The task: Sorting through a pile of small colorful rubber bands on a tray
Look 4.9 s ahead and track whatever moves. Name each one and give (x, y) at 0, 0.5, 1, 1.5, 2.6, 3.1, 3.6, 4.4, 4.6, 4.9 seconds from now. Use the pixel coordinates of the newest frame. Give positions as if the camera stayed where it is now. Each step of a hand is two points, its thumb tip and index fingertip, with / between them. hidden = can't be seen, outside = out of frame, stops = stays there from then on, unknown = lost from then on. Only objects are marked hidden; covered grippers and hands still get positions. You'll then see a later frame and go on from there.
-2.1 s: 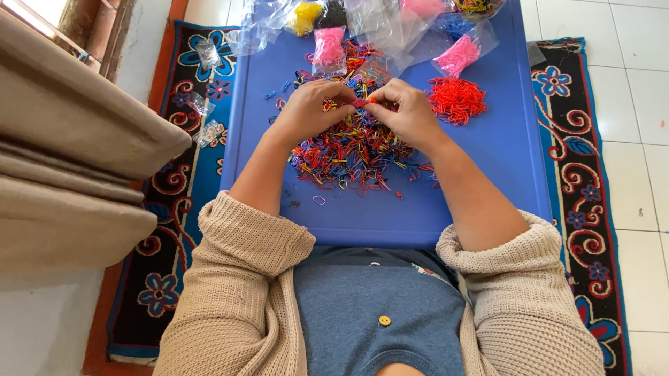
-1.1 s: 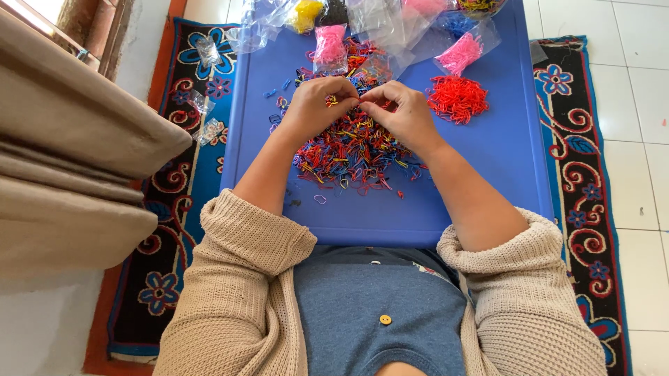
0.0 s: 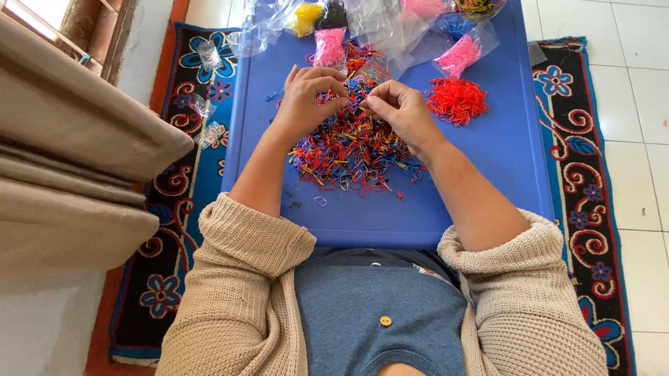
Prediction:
red rubber band: hidden hidden hidden hidden hidden hidden (372, 107) (361, 111) (362, 112) (393, 93)
left hand: (349, 100)/(346, 100) (356, 107)/(352, 105) (345, 100)/(351, 95) (370, 113)/(356, 99) (335, 97)/(333, 97) (344, 100)/(344, 99) (361, 114)/(362, 106) (362, 116)/(363, 111) (366, 120)/(364, 111) (358, 116)/(355, 112)
right hand: (368, 101)/(368, 101) (363, 103)/(364, 103) (371, 96)/(371, 96) (367, 98)/(368, 98) (430, 89)/(422, 85) (384, 112)/(380, 100) (376, 110)/(373, 106) (368, 116)/(365, 112) (367, 115)/(366, 111) (401, 96)/(397, 91)

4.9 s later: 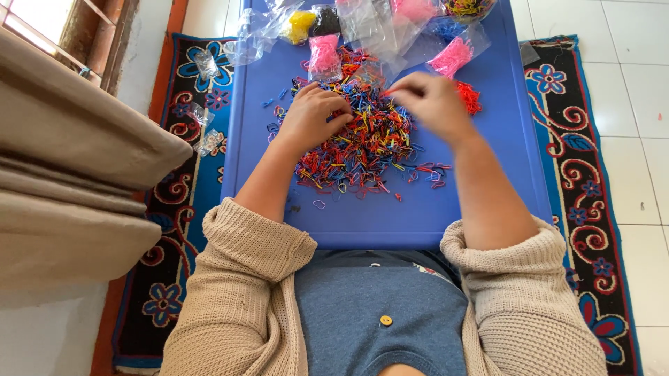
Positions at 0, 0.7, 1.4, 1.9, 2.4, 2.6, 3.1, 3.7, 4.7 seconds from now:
red rubber band: (386, 94) (454, 92) (454, 85) (428, 83) hidden hidden hidden hidden hidden
red rubber band: hidden hidden hidden hidden hidden hidden (378, 109) (359, 111) (355, 111)
left hand: (353, 118)/(350, 114) (348, 120)/(347, 110) (347, 118)/(346, 110) (347, 119)/(346, 110) (347, 119)/(346, 112) (347, 119)/(346, 112) (358, 116)/(358, 108) (361, 123)/(358, 119) (364, 129)/(359, 114)
right hand: (394, 97)/(390, 93) (458, 95)/(454, 89) (459, 90)/(453, 83) (435, 89)/(430, 85) (396, 124)/(399, 113) (394, 119)/(396, 114) (380, 116)/(379, 114) (357, 116)/(357, 113) (353, 116)/(356, 111)

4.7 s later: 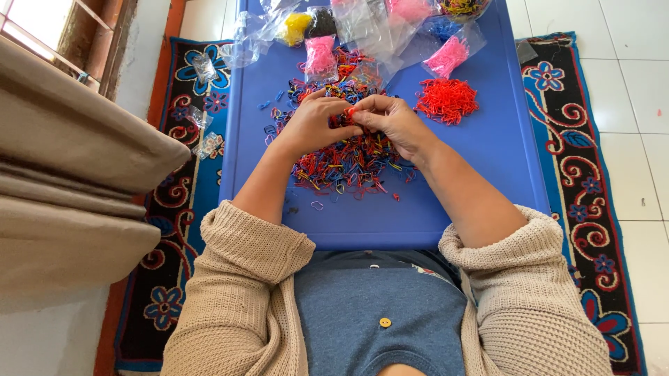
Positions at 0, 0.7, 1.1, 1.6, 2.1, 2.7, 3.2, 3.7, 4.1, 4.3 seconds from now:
pile of mixed colorful rubber bands: (348, 147) (348, 147) (348, 147) (348, 147) (348, 147) (348, 147) (344, 138) (342, 130) (352, 119) (344, 125)
red rubber band: (351, 112) (376, 98) (452, 83) hidden hidden hidden hidden hidden hidden hidden
left hand: (360, 130)/(356, 115) (344, 112)/(343, 110) (334, 105)/(343, 99) (337, 106)/(339, 97) (332, 101)/(334, 91) (333, 101)/(333, 92) (328, 94)/(328, 87) (321, 88)/(320, 81) (319, 90)/(318, 82) (323, 93)/(323, 86)
right hand: (349, 117)/(352, 112) (381, 102)/(379, 98) (460, 84)/(454, 85) (398, 149)/(401, 111) (425, 99)/(419, 89) (414, 120)/(422, 123) (370, 146)/(368, 155) (335, 155)/(336, 156) (325, 169)/(317, 168) (370, 110)/(363, 108)

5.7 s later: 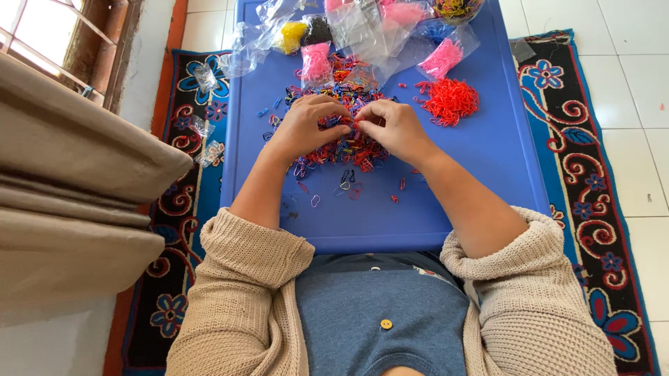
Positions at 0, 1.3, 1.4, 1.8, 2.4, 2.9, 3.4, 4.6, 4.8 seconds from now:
pile of mixed colorful rubber bands: (340, 136) (340, 136) (340, 136) (352, 123) (343, 126) (349, 128) stops
red rubber band: (356, 124) (451, 83) (455, 84) hidden hidden hidden hidden hidden hidden
left hand: (351, 128)/(353, 115) (334, 112)/(335, 107) (337, 114)/(339, 107) (350, 139)/(349, 108) (339, 111)/(341, 97) (342, 117)/(345, 111) (353, 138)/(350, 124) (334, 110)/(340, 97) (339, 111)/(340, 107)
right hand: (359, 127)/(359, 122) (454, 84)/(453, 80) (453, 87)/(453, 73) (368, 126)/(366, 120) (358, 124)/(359, 103) (375, 114)/(368, 111) (361, 148)/(364, 129) (381, 115)/(380, 110) (374, 124)/(375, 112)

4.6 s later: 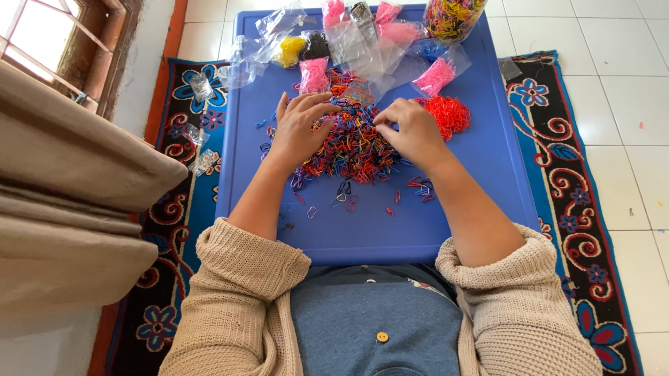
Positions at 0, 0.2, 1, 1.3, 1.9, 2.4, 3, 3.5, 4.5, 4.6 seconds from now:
red rubber band: hidden hidden (355, 132) (356, 133) (426, 104) hidden hidden hidden hidden hidden
left hand: (332, 123)/(338, 110) (338, 123)/(339, 119) (356, 146)/(352, 134) (354, 142)/(351, 133) (333, 129)/(334, 123) (338, 130)/(340, 117) (342, 134)/(342, 129) (331, 124)/(334, 114) (344, 130)/(346, 121) (345, 131)/(347, 120)
right hand: (378, 128)/(377, 123) (371, 137)/(372, 125) (361, 136)/(357, 131) (365, 133)/(361, 129) (428, 108)/(429, 106) (377, 121)/(376, 108) (360, 138)/(358, 134) (365, 185)/(360, 161) (374, 133)/(371, 128) (369, 141)/(368, 130)

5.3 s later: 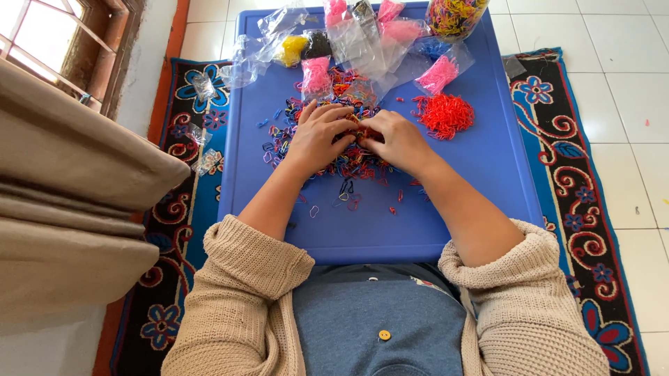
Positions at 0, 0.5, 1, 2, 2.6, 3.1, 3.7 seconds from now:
red rubber band: hidden (359, 130) (361, 126) (357, 130) (360, 124) (429, 108) hidden
left hand: (354, 138)/(356, 127) (346, 136)/(349, 120) (348, 129)/(352, 124) (350, 130)/(356, 125) (351, 129)/(356, 117) (339, 119)/(339, 119) (341, 122)/(345, 119)
right hand: (364, 143)/(361, 126) (365, 137)/(365, 128) (367, 128)/(363, 117) (362, 136)/(359, 130) (368, 127)/(366, 122) (423, 108)/(422, 106) (370, 142)/(370, 134)

